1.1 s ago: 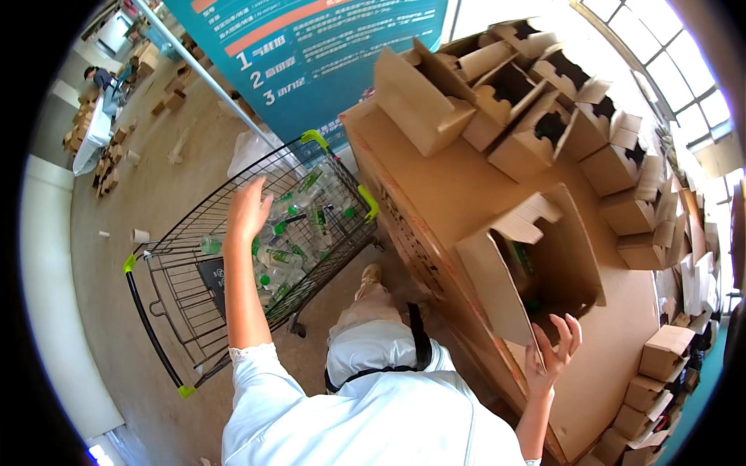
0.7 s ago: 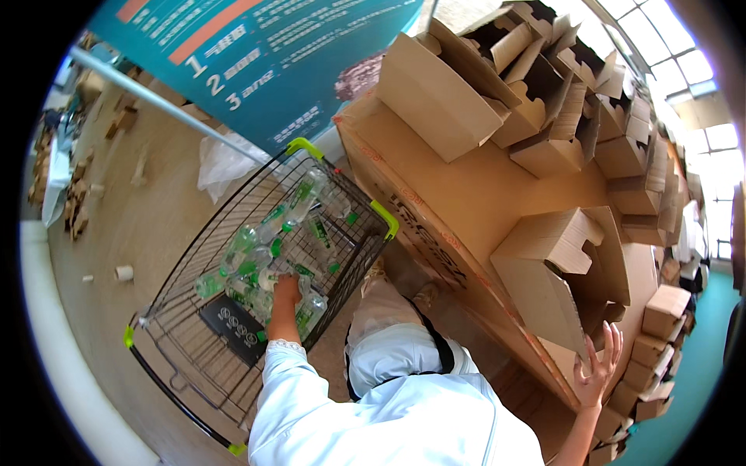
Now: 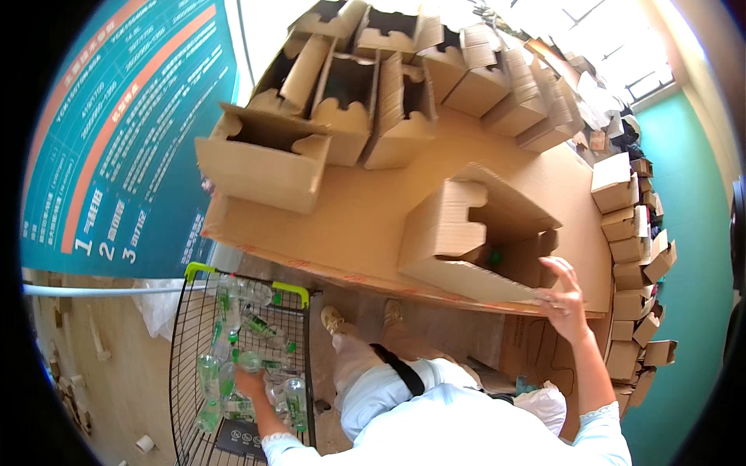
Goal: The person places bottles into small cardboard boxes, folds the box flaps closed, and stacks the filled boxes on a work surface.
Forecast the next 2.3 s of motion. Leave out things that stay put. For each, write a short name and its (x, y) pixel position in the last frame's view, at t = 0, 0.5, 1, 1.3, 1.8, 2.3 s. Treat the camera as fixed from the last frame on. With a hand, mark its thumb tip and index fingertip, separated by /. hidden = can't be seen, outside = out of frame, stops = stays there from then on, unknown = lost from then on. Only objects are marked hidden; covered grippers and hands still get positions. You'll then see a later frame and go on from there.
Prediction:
brown cardboard box with flaps: (480, 239) (462, 238) (450, 240) (465, 242) (462, 242) (447, 243)
clear plastic bottle with green cap: (259, 365) (431, 259) (463, 274) (497, 281) hidden hidden
left hand: (263, 370)/(235, 363) (393, 339)/(293, 222) (460, 285)/(461, 263) (507, 255)/(498, 223) (446, 235)/(428, 191) (416, 258)/(403, 223)
right hand: (539, 305)/(534, 294) (515, 297)/(522, 286) (506, 302)/(511, 294) (511, 302)/(532, 271) (514, 251)/(560, 213) (489, 294)/(497, 231)

